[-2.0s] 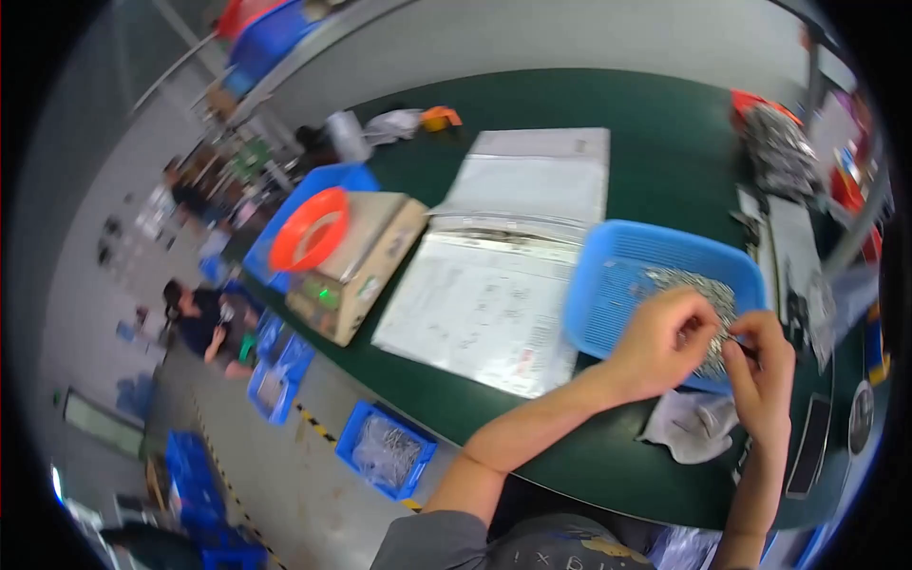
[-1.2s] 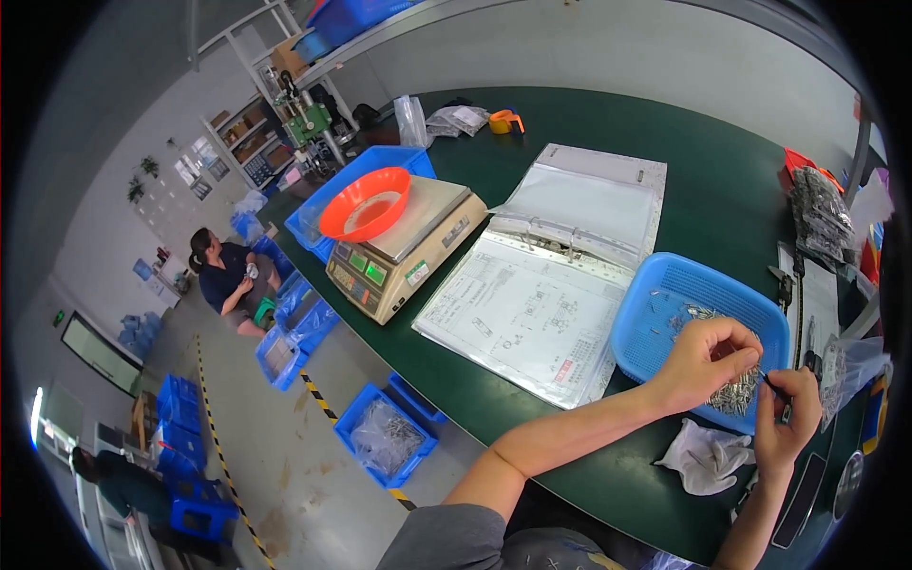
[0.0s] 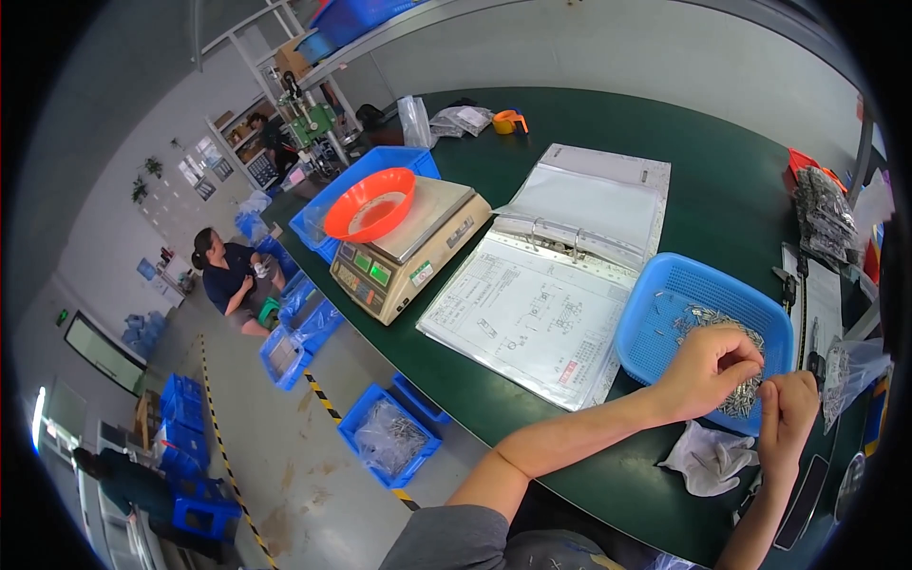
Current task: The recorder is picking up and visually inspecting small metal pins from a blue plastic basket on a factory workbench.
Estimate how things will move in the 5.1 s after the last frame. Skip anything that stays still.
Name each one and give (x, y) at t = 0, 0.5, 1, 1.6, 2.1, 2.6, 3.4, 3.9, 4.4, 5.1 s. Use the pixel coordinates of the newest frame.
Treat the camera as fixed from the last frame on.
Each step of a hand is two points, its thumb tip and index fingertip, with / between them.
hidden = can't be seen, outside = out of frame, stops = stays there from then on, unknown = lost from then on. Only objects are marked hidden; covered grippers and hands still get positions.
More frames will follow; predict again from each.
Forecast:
black-handled pin gauge: (772, 390) (753, 389) hidden hidden (765, 379) (747, 372) (741, 383) (744, 372) stops
small metal pin: hidden hidden hidden hidden (755, 367) (732, 358) (724, 373) (736, 359) stops
left hand: (751, 370)/(753, 367) (731, 359)/(737, 352) (745, 374)/(748, 369) (750, 359)/(752, 354) (749, 359)/(749, 357) (733, 347)/(734, 342) (725, 353)/(725, 361) stops
right hand: (767, 384)/(769, 392) (744, 394)/(755, 387) (755, 396)/(758, 405) (773, 383)/(780, 388) (777, 380)/(779, 390) (750, 387)/(768, 384) (753, 382)/(751, 397) (749, 377)/(747, 376) (744, 378)/(750, 381) (739, 379)/(751, 361)

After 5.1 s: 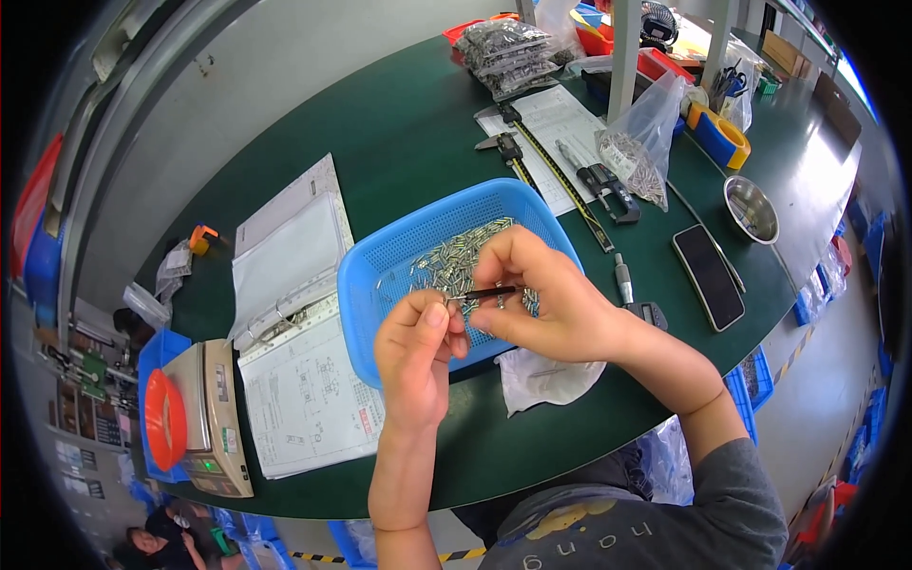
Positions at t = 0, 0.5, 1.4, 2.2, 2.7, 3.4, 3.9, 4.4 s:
black-handled pin gauge: (492, 292) (501, 294) (514, 267) (523, 253) (540, 192) (568, 188) (494, 271) (473, 305)
small metal pin: (450, 298) (462, 299) (494, 273) (499, 274) (442, 322) hidden hidden hidden
small metal pin: hidden hidden hidden hidden hidden hidden (459, 278) (453, 306)
left hand: (433, 308)/(451, 309) (442, 304)/(458, 308) (484, 279)/(495, 283) (491, 279)/(502, 287) (434, 319)/(430, 317) (458, 310)/(455, 304) (454, 289)/(451, 280) (454, 315)/(443, 306)
right hand: (488, 305)/(483, 278) (489, 312)/(489, 291) (519, 263)/(523, 282) (530, 279)/(544, 268) (542, 203)/(547, 210) (560, 192)/(549, 188) (507, 273)/(507, 262) (503, 299)/(492, 294)

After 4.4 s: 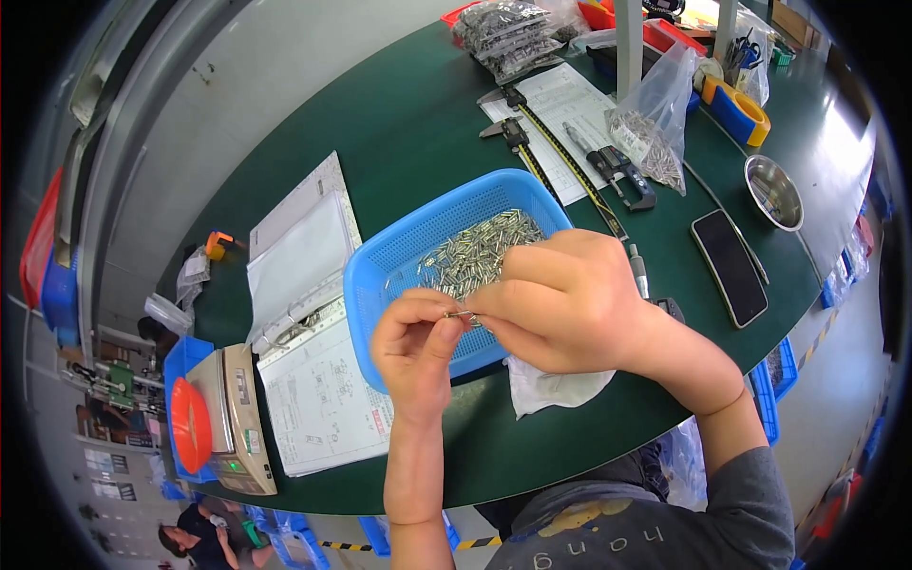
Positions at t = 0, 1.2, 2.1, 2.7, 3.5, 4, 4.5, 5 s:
black-handled pin gauge: (472, 313) (477, 306) (495, 308) (491, 313) (519, 288) (525, 281) (527, 282) (523, 288)
small metal pin: (453, 313) (423, 323) (450, 329) (461, 327) (491, 306) (485, 302) (488, 303) (472, 303)
left hand: (454, 323)/(443, 314) (428, 329)/(414, 321) (456, 344)/(439, 332) (464, 339)/(448, 328) (488, 314)/(474, 310) (483, 313)/(468, 309) (488, 314)/(473, 310) (470, 314)/(459, 308)
right hand: (505, 305)/(490, 302) (478, 325)/(498, 294) (499, 315)/(499, 295) (508, 312)/(513, 300) (526, 301)/(522, 284) (530, 290)/(532, 277) (527, 286)/(527, 273) (512, 302)/(510, 281)

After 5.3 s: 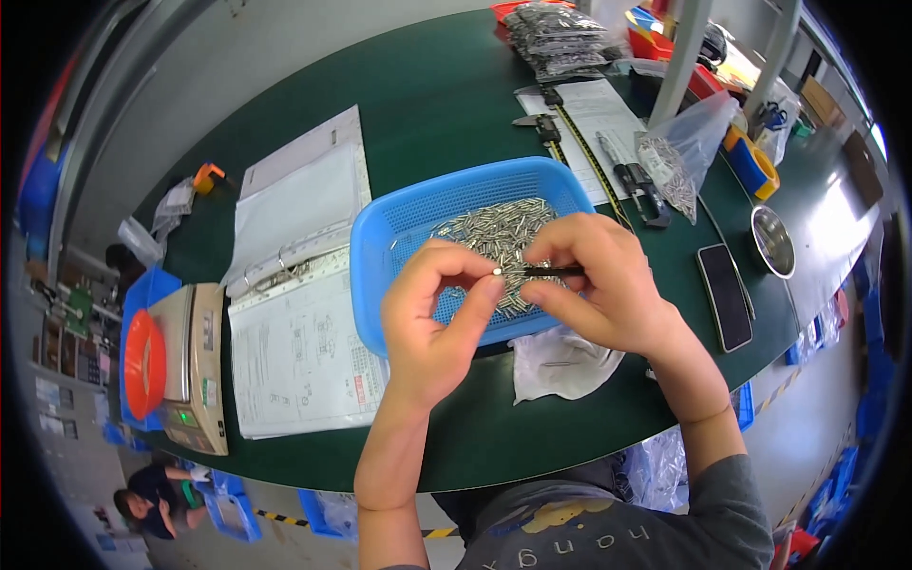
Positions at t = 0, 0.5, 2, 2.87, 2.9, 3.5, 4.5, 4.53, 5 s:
black-handled pin gauge: (550, 271) (539, 310) hidden (572, 273) (569, 269) (556, 268) (529, 267) stops
small metal pin: (497, 272) (457, 280) (495, 278) (528, 270) (526, 268) (502, 270) (483, 275) (480, 275) (488, 278)
left hand: (499, 284)/(488, 274) (451, 288)/(452, 276) (496, 287)/(487, 276) (523, 284)/(514, 274) (521, 283)/(512, 272) (499, 280)/(492, 253) (485, 290)/(476, 278) stops
right hand: (541, 280)/(553, 259) (516, 333)/(533, 263) (545, 283)/(564, 276) (557, 274)/(567, 271) (556, 273)/(566, 269) (551, 274)/(555, 263) (547, 269)/(561, 266) (548, 268)/(561, 266) (550, 268)/(553, 264)

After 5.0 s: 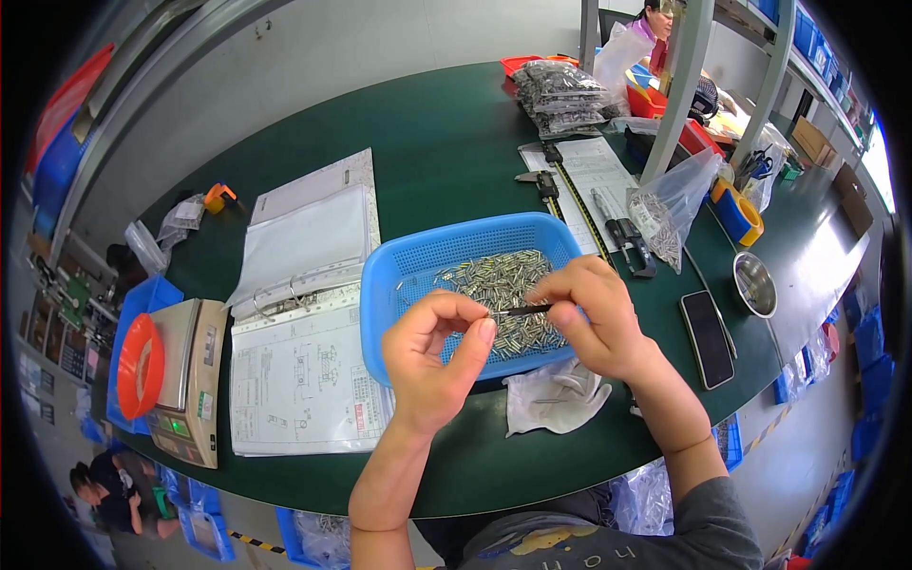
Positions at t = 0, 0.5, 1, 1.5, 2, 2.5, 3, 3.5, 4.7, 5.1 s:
black-handled pin gauge: (526, 311) (552, 303) (555, 305) (554, 304) (563, 312) (582, 302) (587, 290) (635, 236) (522, 301) (516, 306)
small metal pin: (492, 315) (521, 304) (527, 306) (529, 305) (528, 306) (538, 306) hidden hidden hidden hidden
left hand: (489, 327)/(482, 316) (509, 314)/(501, 305) (523, 320)/(515, 310) (525, 320)/(518, 311) (525, 320)/(517, 311) (530, 317)/(526, 310) (492, 319)/(496, 310) (509, 309)/(511, 301) (481, 306)/(485, 296) (486, 314)/(486, 302)
right hand: (545, 308)/(548, 305) (554, 314)/(559, 295) (548, 324)/(549, 292) (554, 316)/(554, 306) (549, 312)/(552, 303) (557, 309)/(557, 299) (554, 299)/(559, 286) (612, 235)/(619, 227) (534, 304)/(534, 294) (532, 308)/(533, 297)

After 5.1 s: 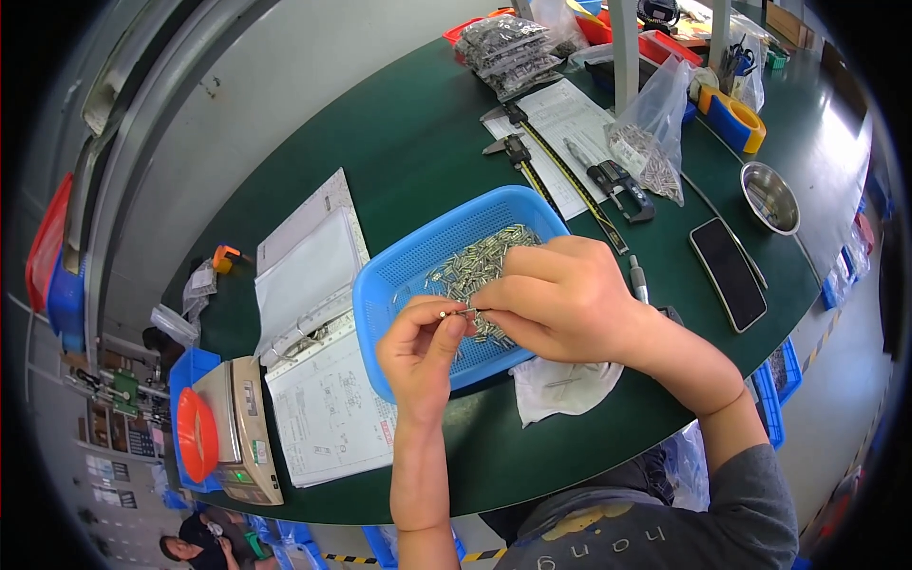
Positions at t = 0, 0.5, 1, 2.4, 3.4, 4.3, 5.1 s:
black-handled pin gauge: (482, 309) (495, 307) (505, 305) (493, 300) (531, 284) (517, 281) (536, 262)
small metal pin: (449, 313) (448, 321) (447, 325) (447, 309) (488, 298) (492, 294) (489, 285)
left hand: (460, 321)/(458, 308) (455, 322)/(449, 316) (459, 327)/(455, 319) (444, 318)/(443, 308) (479, 307)/(475, 301) stops
right hand: (503, 305)/(495, 297) (493, 316)/(510, 303) (496, 308)/(508, 295) (506, 302)/(513, 294) (518, 298)/(523, 278) (525, 293)/(523, 283) (537, 268)/(532, 258)

